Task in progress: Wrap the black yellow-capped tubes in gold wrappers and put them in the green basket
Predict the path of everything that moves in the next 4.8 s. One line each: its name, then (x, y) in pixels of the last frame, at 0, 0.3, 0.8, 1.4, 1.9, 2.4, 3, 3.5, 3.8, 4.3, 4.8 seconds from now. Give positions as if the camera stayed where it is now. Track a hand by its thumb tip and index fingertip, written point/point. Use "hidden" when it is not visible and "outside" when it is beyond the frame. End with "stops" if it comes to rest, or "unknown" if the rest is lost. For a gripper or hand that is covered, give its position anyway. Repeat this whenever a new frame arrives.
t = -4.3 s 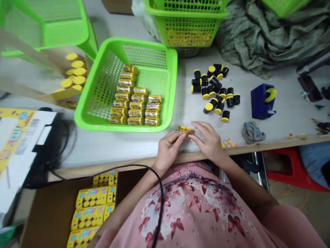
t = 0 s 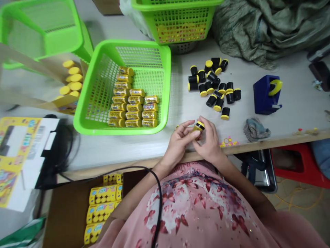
black yellow-capped tube: (198, 129) (196, 136) (196, 136) (198, 137) (194, 138) (193, 136) (190, 135) (194, 137) (194, 139) (190, 129) (185, 110)
gold printed wrapper: (196, 132) (196, 138) (195, 138) (197, 138) (194, 139) (193, 137) (189, 136) (194, 138) (194, 140) (189, 130) (184, 110)
left hand: (197, 131)/(195, 124) (196, 133)/(201, 134) (200, 135)/(197, 132) (198, 135)/(201, 136) (197, 135)/(198, 137) (193, 132)/(199, 135) (197, 138)/(191, 133) (193, 133)/(197, 135) (193, 133)/(197, 136) (196, 135)/(191, 124) (192, 145)/(193, 132)
right hand: (194, 138)/(200, 118) (195, 142)/(200, 123) (196, 141)/(200, 125) (198, 142)/(199, 127) (196, 144)/(196, 128) (194, 143)/(199, 122) (195, 140)/(193, 126) (192, 145)/(197, 127) (192, 147)/(196, 128) (192, 138)/(193, 120) (188, 116)/(179, 108)

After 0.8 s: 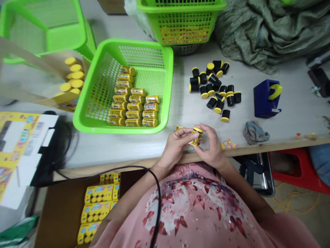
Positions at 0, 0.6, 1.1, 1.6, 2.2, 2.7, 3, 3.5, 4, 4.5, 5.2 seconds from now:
black yellow-capped tube: (195, 136) (197, 137) (194, 139) (193, 136) (189, 135) (193, 137) (193, 139) (190, 130) (186, 111) (136, 85) (137, 86)
gold printed wrapper: (195, 138) (197, 139) (193, 140) (193, 138) (189, 137) (193, 139) (193, 141) (189, 130) (186, 111) (135, 85) (137, 86)
left hand: (199, 136)/(197, 133) (197, 135)/(200, 137) (197, 136)/(198, 138) (193, 133)/(199, 135) (196, 139)/(191, 133) (193, 133)/(197, 135) (193, 134)/(197, 136) (196, 135)/(191, 125) (191, 146)/(192, 133) (197, 150)/(201, 144) (186, 138)/(186, 135)
right hand: (196, 142)/(200, 126) (197, 143)/(199, 128) (196, 144)/(196, 129) (193, 144)/(199, 123) (194, 140)/(193, 127) (192, 145)/(197, 128) (192, 147)/(196, 129) (191, 138)/(193, 121) (188, 117)/(180, 108) (134, 86)/(138, 87) (259, 136)/(258, 134)

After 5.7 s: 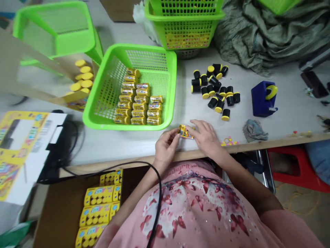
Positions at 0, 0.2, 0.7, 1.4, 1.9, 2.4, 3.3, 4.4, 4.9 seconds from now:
black yellow-capped tube: (226, 114) (226, 114) (226, 112) (205, 132) (207, 131) (208, 131) (200, 130) (197, 133) (199, 126)
gold printed wrapper: (186, 132) (186, 131) (188, 135) (193, 142) (193, 140) (193, 141) (190, 135) (195, 135) (197, 128)
left hand: (180, 135)/(180, 130) (183, 136)/(183, 131) (190, 133)/(186, 134) (195, 142)/(191, 137) (193, 139)/(192, 136) (194, 141)/(191, 136) (198, 137)/(193, 133) (197, 132)/(199, 135) (200, 129)/(196, 124)
right hand: (196, 132)/(187, 128) (191, 132)/(183, 131) (223, 114)/(231, 111) (210, 134)/(203, 125) (211, 133)/(205, 125) (213, 133)/(206, 124) (203, 133)/(199, 126) (202, 135)/(197, 125) (195, 136)/(202, 116)

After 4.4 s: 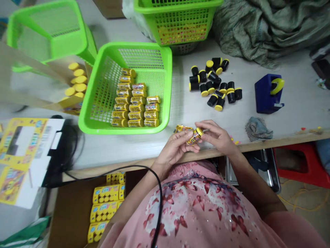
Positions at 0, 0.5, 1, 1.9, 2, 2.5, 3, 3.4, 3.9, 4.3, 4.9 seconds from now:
black yellow-capped tube: (194, 136) (196, 128) (196, 138) (187, 133) (175, 105) (139, 80) stops
gold printed wrapper: (193, 138) (195, 130) (195, 140) (186, 134) (176, 105) (139, 80) stops
small gray rag: (258, 129) (258, 129) (258, 129) (258, 129) hidden hidden hidden hidden (252, 129) (243, 151) (243, 128)
left hand: (194, 135)/(197, 137) (197, 132)/(194, 125) (197, 134)/(201, 134) (192, 148)/(189, 125) (190, 153)/(192, 133) (191, 157)/(202, 146) (191, 155)/(202, 147) (191, 153)/(199, 145) (228, 148)/(238, 138) (243, 141)/(236, 141) (175, 137)/(176, 132)
right hand: (200, 138)/(195, 127) (193, 138)/(199, 118) (196, 143)/(198, 124) (195, 132)/(179, 126) (179, 110)/(168, 100) (140, 82)/(140, 82) (130, 73)/(127, 73) (146, 70)/(150, 73) (258, 133)/(255, 132) (248, 143)/(244, 143) (195, 132)/(187, 127)

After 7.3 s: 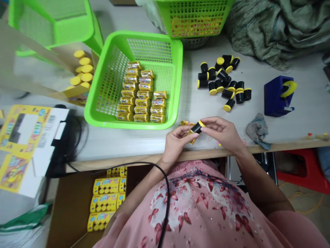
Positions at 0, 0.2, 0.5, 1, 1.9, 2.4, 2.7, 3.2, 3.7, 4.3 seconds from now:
black yellow-capped tube: (196, 127) (195, 134) (198, 138) (198, 130) (199, 137) (193, 121) (157, 82) (161, 88) stops
gold printed wrapper: (191, 137) (194, 139) (196, 140) (196, 132) (198, 139) (193, 121) (157, 82) (161, 88) stops
gold printed wrapper: hidden hidden hidden hidden hidden hidden (183, 128) (183, 128) (187, 128) (194, 134)
left hand: (199, 135)/(194, 129) (200, 135)/(196, 130) (201, 135)/(202, 134) (205, 136)/(197, 125) (206, 136)/(202, 130) (198, 144)/(195, 124) (199, 149)/(204, 137) (187, 138)/(188, 138) (184, 132)/(182, 126) (194, 131)/(191, 133)
right hand: (200, 130)/(200, 123) (201, 135)/(195, 128) (207, 135)/(199, 124) (201, 135)/(203, 121) (200, 142)/(202, 125) (198, 123)/(187, 117) (162, 85)/(164, 84) (187, 109)/(185, 110) (189, 130)/(185, 129) (217, 120)/(207, 113)

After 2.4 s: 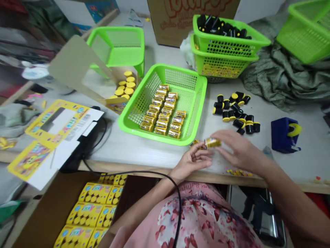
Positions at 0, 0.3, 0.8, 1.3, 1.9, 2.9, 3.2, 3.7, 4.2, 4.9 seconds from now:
black yellow-capped tube: (212, 143) (182, 103) (183, 108) stops
black yellow-capped tube: (241, 132) (241, 132) (241, 132) (241, 132) (241, 132) (220, 150) (218, 150) (216, 155) (216, 156) (221, 156)
gold printed wrapper: (212, 143) (181, 103) (182, 108) stops
gold printed wrapper: hidden (199, 147) (199, 147) (200, 147) (208, 155) (211, 156) (211, 157) (212, 159) (213, 157) (218, 157)
left hand: (213, 165)/(210, 145) (214, 170)/(216, 159) (202, 157)/(202, 157) (198, 150)/(196, 145) (209, 152)/(205, 153) (212, 158)/(208, 152) (216, 157)/(211, 152) (218, 156)/(216, 152) (219, 160)/(216, 154) (219, 151)/(220, 155)
right hand: (215, 145)/(207, 138) (185, 106)/(187, 105) (206, 131)/(203, 131) (201, 149)/(197, 147) (230, 145)/(221, 136) (222, 151)/(219, 144) (220, 153)/(222, 147) (220, 156)/(217, 151) (219, 155)/(217, 148) (214, 162)/(224, 144)

